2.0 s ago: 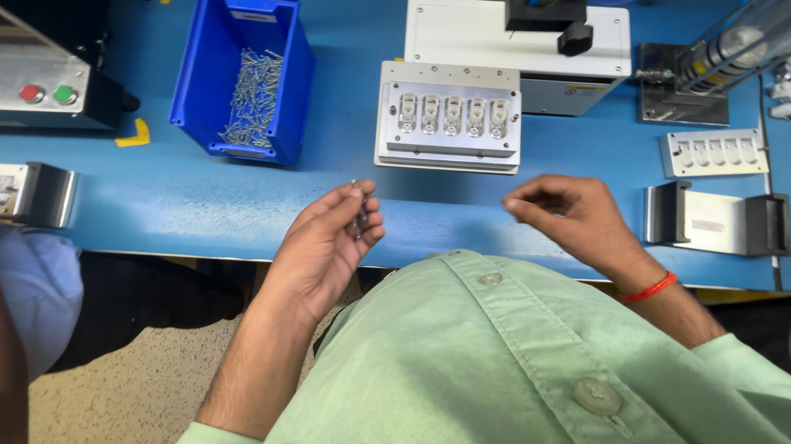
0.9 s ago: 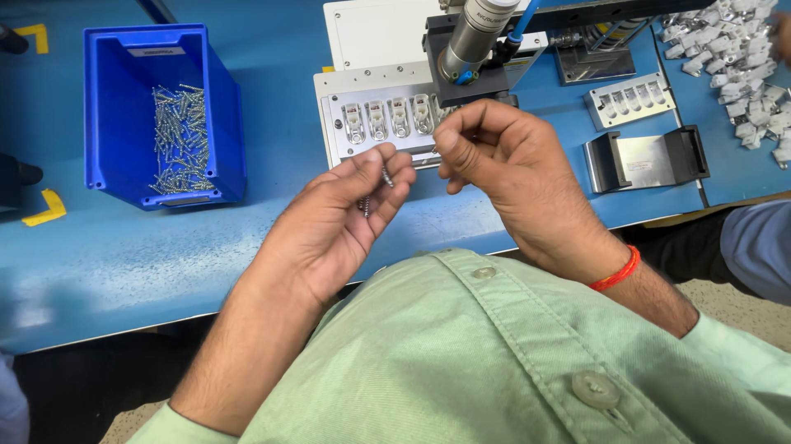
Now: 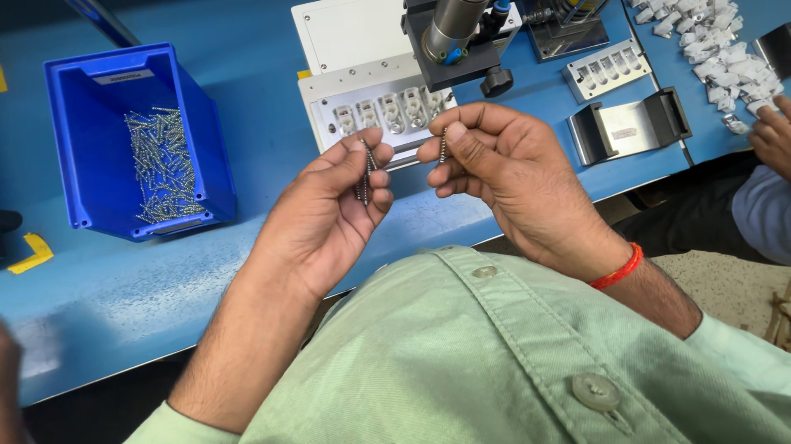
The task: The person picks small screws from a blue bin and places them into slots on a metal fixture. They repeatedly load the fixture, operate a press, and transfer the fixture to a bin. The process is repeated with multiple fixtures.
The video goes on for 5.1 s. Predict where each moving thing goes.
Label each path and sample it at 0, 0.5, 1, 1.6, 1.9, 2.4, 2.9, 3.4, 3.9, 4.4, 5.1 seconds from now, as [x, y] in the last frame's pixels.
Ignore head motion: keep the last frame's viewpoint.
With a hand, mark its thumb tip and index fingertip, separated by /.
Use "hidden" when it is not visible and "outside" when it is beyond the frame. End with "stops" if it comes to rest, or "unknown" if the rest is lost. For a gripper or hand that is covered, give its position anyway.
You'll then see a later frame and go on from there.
bunch of small screws: [366, 175] [383, 203] [424, 212] [484, 214] [490, 219] [448, 236] [433, 231] [441, 219] [489, 173] [450, 206] [434, 224]
small silver screw: [442, 147] [442, 166] [456, 161] [512, 169] [515, 172] [509, 91] hidden hidden hidden hidden hidden
left hand: [361, 145]/[377, 134] [397, 165]/[413, 166] [446, 172]/[456, 183] [496, 159]/[508, 171] [498, 168]/[509, 179] [446, 194]/[459, 183] [438, 189]/[448, 168] [453, 173]/[464, 159] [511, 120]/[524, 115] [455, 175]/[464, 159] [451, 179]/[459, 163]
right hand: [456, 131]/[435, 130] [443, 148]/[428, 130] [472, 152]/[465, 136] [528, 179]/[516, 158] [539, 173]/[519, 157] [518, 90]/[515, 80] [484, 84]/[480, 69] [509, 86]/[506, 70] [541, 133]/[547, 108] [505, 78]/[504, 68] [509, 77]/[514, 67]

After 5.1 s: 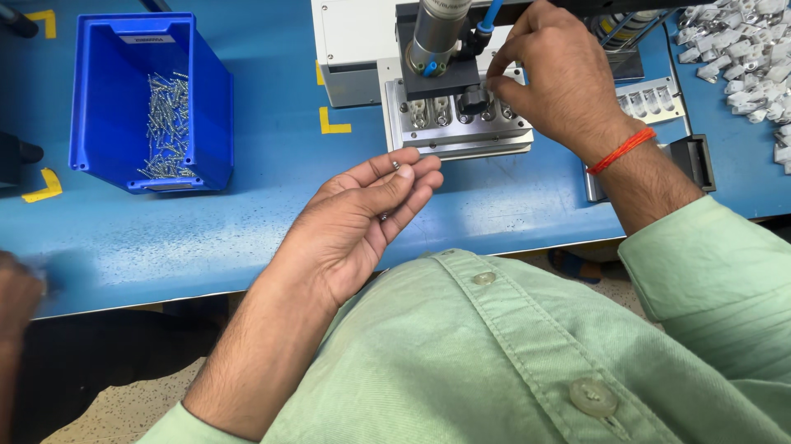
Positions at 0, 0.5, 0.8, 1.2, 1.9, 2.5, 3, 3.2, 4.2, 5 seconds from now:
bunch of small screws: [384, 212] [377, 214] [375, 211] [372, 209] [338, 212] [315, 215] [328, 177] [333, 160] [328, 185] [328, 178]
small silver screw: hidden hidden [498, 91] [499, 92] [415, 97] [409, 104] hidden hidden hidden hidden
small silver screw: hidden hidden hidden hidden hidden hidden hidden [373, 133] [382, 112] [373, 115]
left hand: [404, 169]/[420, 156] [400, 164]/[414, 157] [397, 161]/[409, 156] [392, 159]/[405, 153] [349, 163]/[366, 154] [327, 165]/[348, 156] [353, 149]/[371, 152] [369, 137]/[381, 149] [328, 176]/[340, 143] [322, 166]/[332, 141]
right hand: [495, 85]/[501, 75] [498, 92]/[499, 77] [503, 89]/[506, 77] [507, 89]/[507, 78] [419, 89]/[423, 84] [414, 100]/[420, 94] [384, 121]/[375, 96] [381, 142]/[377, 125] [387, 111]/[384, 96] [377, 126]/[376, 104]

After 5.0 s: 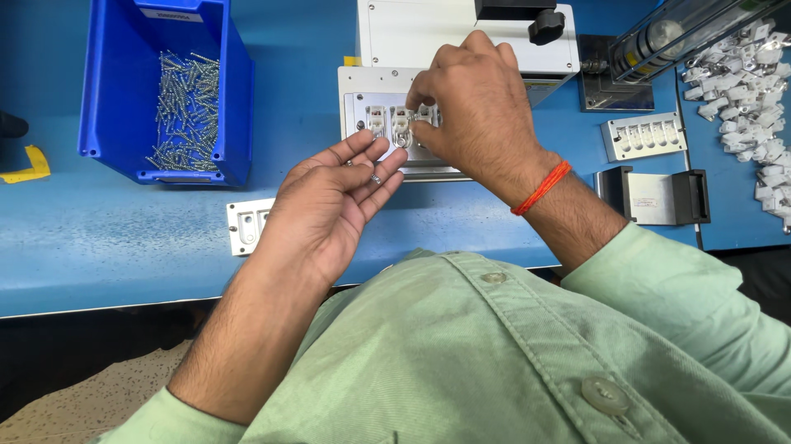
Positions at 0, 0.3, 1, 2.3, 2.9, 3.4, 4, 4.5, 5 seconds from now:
bunch of small screws: [368, 175] [364, 177] [366, 179] [366, 180] [376, 158] [381, 140] [334, 192] hidden hidden
small silver screw: [415, 116] [416, 115] [455, 80] [416, 114] hidden hidden hidden hidden hidden
small silver screw: hidden hidden hidden hidden hidden [393, 141] [397, 114] hidden hidden
small silver screw: hidden hidden hidden hidden hidden hidden hidden [392, 156] [386, 108]
left hand: [367, 162]/[374, 137] [363, 166]/[369, 140] [364, 168]/[370, 141] [364, 169]/[370, 142] [368, 143]/[377, 119] [375, 132]/[384, 109] [338, 187]/[343, 165] [386, 163]/[379, 125] [346, 162]/[337, 146]
right hand: [417, 127]/[420, 105] [424, 121]/[423, 109] [459, 74]/[466, 68] [425, 132]/[422, 116] [409, 157]/[412, 121] [407, 145]/[406, 126] [405, 115]/[407, 106] [402, 166]/[394, 147] [400, 105]/[401, 100]

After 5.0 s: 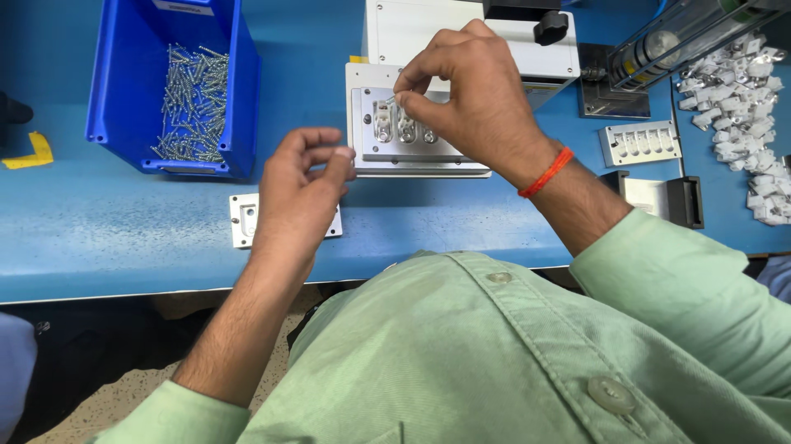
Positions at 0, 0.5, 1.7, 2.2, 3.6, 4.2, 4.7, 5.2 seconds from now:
metal fixture loaded with white parts: [423, 131] [423, 131] [150, 71] [115, 76] hidden hidden hidden hidden
empty five-slot metal fixture: [284, 218] [274, 217] [558, 134] stops
small silver screw: [389, 100] [377, 117] hidden hidden hidden hidden hidden hidden
handful of small screws: hidden hidden hidden hidden hidden hidden [159, 95] [158, 73]
left hand: [348, 152]/[340, 137] [316, 208]/[321, 205] [245, 420]/[252, 414] [201, 394]/[211, 389] [163, 94]/[166, 90] [208, 119]/[189, 82] [140, 41]/[150, 56] [140, 67]/[159, 62]
right hand: [402, 98]/[404, 92] [388, 115]/[397, 80] [173, 99]/[180, 53] [131, 108]/[114, 24] [459, 220]/[482, 177] [450, 226]/[476, 183] stops

